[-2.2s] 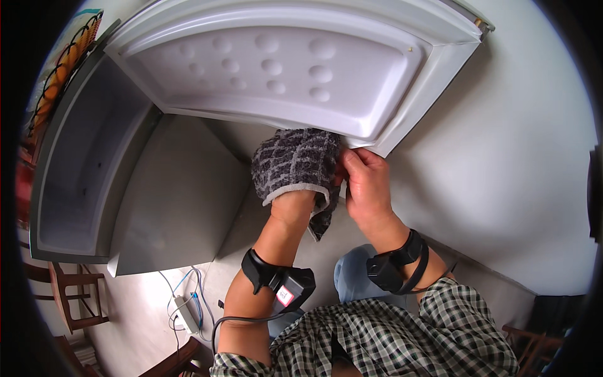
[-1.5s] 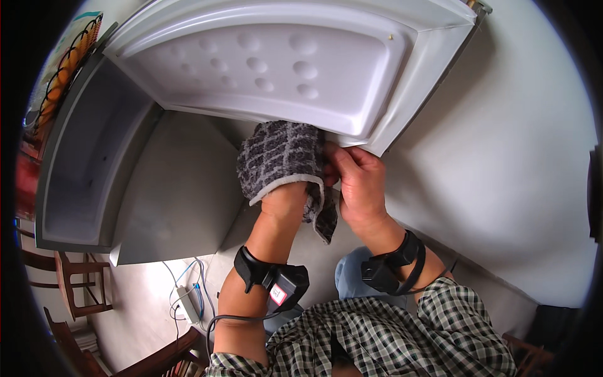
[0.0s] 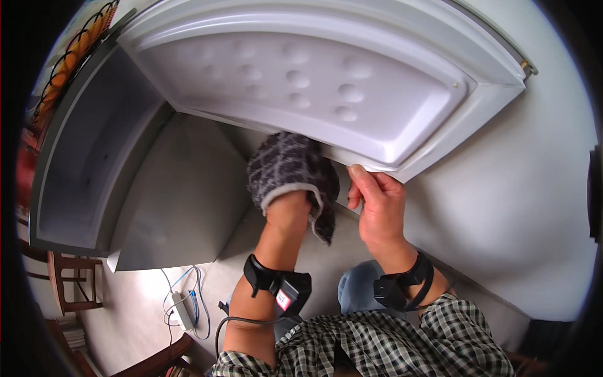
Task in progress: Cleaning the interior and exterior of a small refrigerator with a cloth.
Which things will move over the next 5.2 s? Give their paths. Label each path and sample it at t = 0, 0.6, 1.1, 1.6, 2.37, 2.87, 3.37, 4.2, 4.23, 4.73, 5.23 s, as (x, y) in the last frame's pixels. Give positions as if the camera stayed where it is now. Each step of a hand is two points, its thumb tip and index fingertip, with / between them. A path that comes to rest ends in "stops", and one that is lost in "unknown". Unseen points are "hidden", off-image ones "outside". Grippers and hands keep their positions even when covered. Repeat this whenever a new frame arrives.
dark gray checked cloth: (292, 172) (214, 129) (253, 133) (252, 138) (227, 153) (176, 100) (275, 100) (342, 96) (341, 94) (180, 80) (201, 68)
small silver freezer door: (311, 85) (324, 80) (318, 69) (324, 67) (308, 83) (308, 83) (320, 80) (299, 54) (291, 54) (302, 70) (330, 81)
left hand: (324, 149)/(319, 150) (204, 105)/(211, 102) (246, 110)/(253, 109) (218, 108)/(220, 106) (207, 115)/(216, 114) (200, 92)/(206, 83) (259, 96)/(264, 76) (349, 120)/(371, 79) (356, 119)/(380, 76) (188, 68)/(180, 42) (189, 31)/(183, 18)
right hand: (367, 168)/(361, 175) (372, 167)/(364, 173) (375, 158)/(370, 165) (377, 158)/(373, 166) (353, 165)/(348, 174) (346, 167)/(340, 183) (353, 192)/(345, 195) (439, 96)/(442, 72) (450, 97)/(453, 75) (446, 91)/(449, 76) (461, 97)/(491, 61)

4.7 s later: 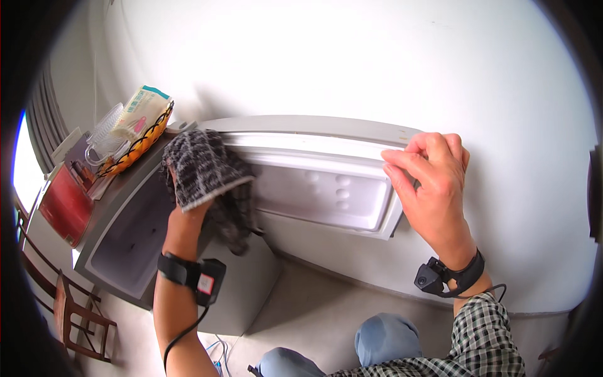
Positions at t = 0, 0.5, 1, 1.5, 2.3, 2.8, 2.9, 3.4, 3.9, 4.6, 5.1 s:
dark gray checked cloth: (209, 177) (229, 170) (273, 189) (278, 194) (290, 182) (267, 188) (236, 184) (235, 192) (242, 192) (253, 193) (249, 203)
small silver freezer door: (306, 177) (321, 183) (328, 178) (315, 176) (318, 171) (313, 172) (311, 174) (306, 182) (320, 174) (326, 180) (328, 186)
left hand: (216, 168)/(207, 145) (219, 140)/(212, 127) (275, 187)/(272, 158) (299, 190)/(300, 168) (295, 182)/(314, 162) (241, 174)/(270, 158) (227, 177)/(247, 161) (265, 182)/(249, 160) unknown
right hand: (398, 169)/(395, 159) (407, 169)/(422, 134) (403, 171)/(403, 152) (371, 179)/(373, 151) (366, 173)/(367, 166) (378, 176)/(371, 166) (379, 175)/(372, 166) (405, 196)/(412, 172) (411, 205)/(415, 189) (421, 213)/(427, 201) (394, 228)/(402, 201)

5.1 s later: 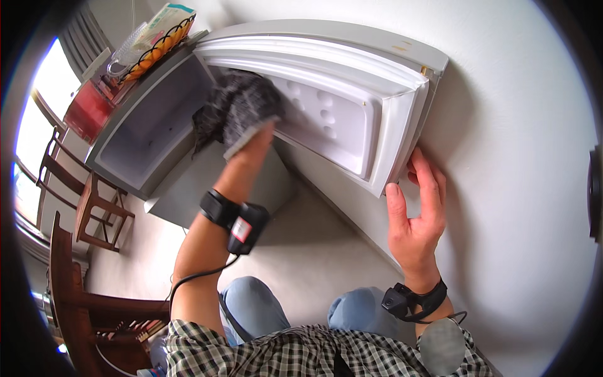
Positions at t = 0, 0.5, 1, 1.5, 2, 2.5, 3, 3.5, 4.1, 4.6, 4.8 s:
dark gray checked cloth: (242, 111) (328, 176) (215, 150) (233, 136) (160, 224) (203, 170) (183, 192) (216, 149) (176, 222) (162, 190) (173, 162)
left hand: (258, 95)/(252, 81) (353, 192)/(355, 171) (195, 143)/(198, 127) (233, 133)/(245, 118) (182, 225)/(173, 205) (223, 170)/(214, 152) (186, 194)/(184, 175) (239, 152)/(236, 139) (187, 223)/(178, 207) (167, 199)/(164, 186) (176, 171)/(177, 156)
right hand: (390, 187)/(412, 155) (401, 191)/(426, 159) (415, 226)/(420, 220) (275, 209)/(275, 205) (278, 195)/(278, 194) (283, 191)/(284, 189) (274, 191)/(276, 189) (282, 190)/(284, 188) (305, 189)/(307, 187) (314, 189)/(315, 188) (325, 179)/(327, 174)

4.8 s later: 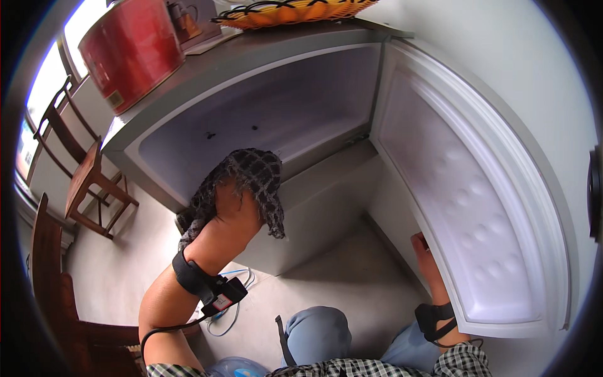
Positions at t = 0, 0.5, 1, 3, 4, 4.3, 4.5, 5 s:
dark gray checked cloth: (245, 179) (196, 248) (181, 280) (168, 277) (204, 287) (346, 236) (375, 248) (365, 248)
small silver freezer door: (466, 193) (466, 193) (465, 200) (463, 205) (264, 126) stops
left hand: (247, 192)/(255, 172) (209, 246)/(207, 236) (183, 277)/(192, 267) (155, 248)/(155, 240) (215, 256)/(195, 216) (335, 232)/(355, 211) (310, 231)/(331, 236) (358, 239)/(346, 218)
right hand: (422, 238)/(426, 234) (408, 268)/(406, 255) (424, 312)/(398, 290) (450, 272)/(437, 257) (331, 264)/(324, 240) (362, 259)/(351, 243) (407, 219)/(392, 221) (379, 269)/(368, 250)

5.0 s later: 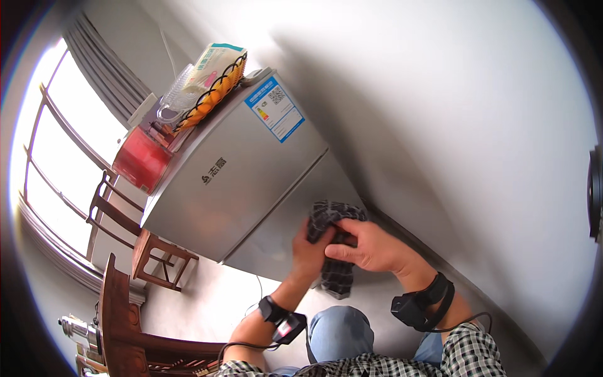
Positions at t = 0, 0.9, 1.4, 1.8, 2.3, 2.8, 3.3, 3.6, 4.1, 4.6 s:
dark gray checked cloth: (334, 236) (314, 171) (199, 230) (207, 180) (206, 195) (256, 267) (342, 177) (336, 191) (240, 228) (245, 256)
left hand: (333, 230)/(323, 216) (332, 175)/(331, 152) (209, 231)/(179, 219) (227, 160)/(201, 141) (200, 166)/(176, 161) (278, 260)/(255, 250) (348, 180)/(341, 158) (338, 190)/(332, 166) (243, 233)/(229, 223) (231, 253)/(215, 256)
right hand: (332, 248)/(331, 236) (367, 215)/(365, 207) (369, 209)/(368, 204) (370, 210)/(369, 209) (358, 215)/(360, 214) (376, 205)/(377, 203) (376, 203)/(376, 201) (390, 195)/(391, 193) (384, 198)/(384, 197) (335, 214)/(336, 217)

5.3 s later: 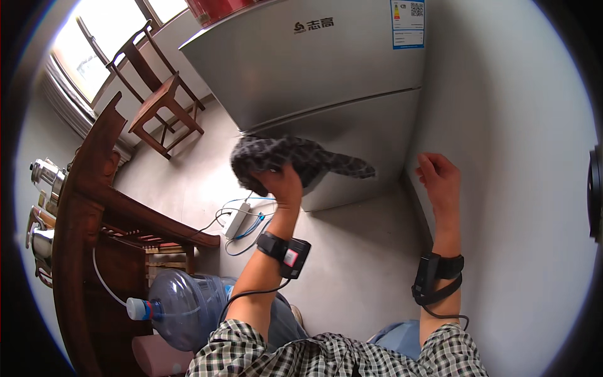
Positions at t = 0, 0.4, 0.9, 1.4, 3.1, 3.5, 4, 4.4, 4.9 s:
dark gray checked cloth: (287, 160) (263, 161) (306, 237) (376, 197) (389, 233) (370, 190) (391, 174) (413, 159) (411, 164)
large silver refrigerator door: (347, 146) (341, 151) (410, 195) (441, 202) (433, 192) (432, 192) (448, 195) (446, 203) (437, 198)
left hand: (278, 153)/(266, 146) (236, 145)/(251, 137) (293, 214)/(310, 206) (379, 172)/(394, 172) (389, 219)/(400, 210) (358, 154)/(385, 157) (377, 145)/(396, 145) (384, 144)/(398, 142) (402, 128)/(413, 134)
right hand: (423, 158)/(420, 160) (417, 162)/(414, 167) (438, 177)/(440, 161) (460, 234)/(479, 190) (456, 233)/(468, 194) (468, 228)/(476, 192) (488, 229)/(496, 202) (474, 239)/(488, 208) (475, 239)/(487, 208)

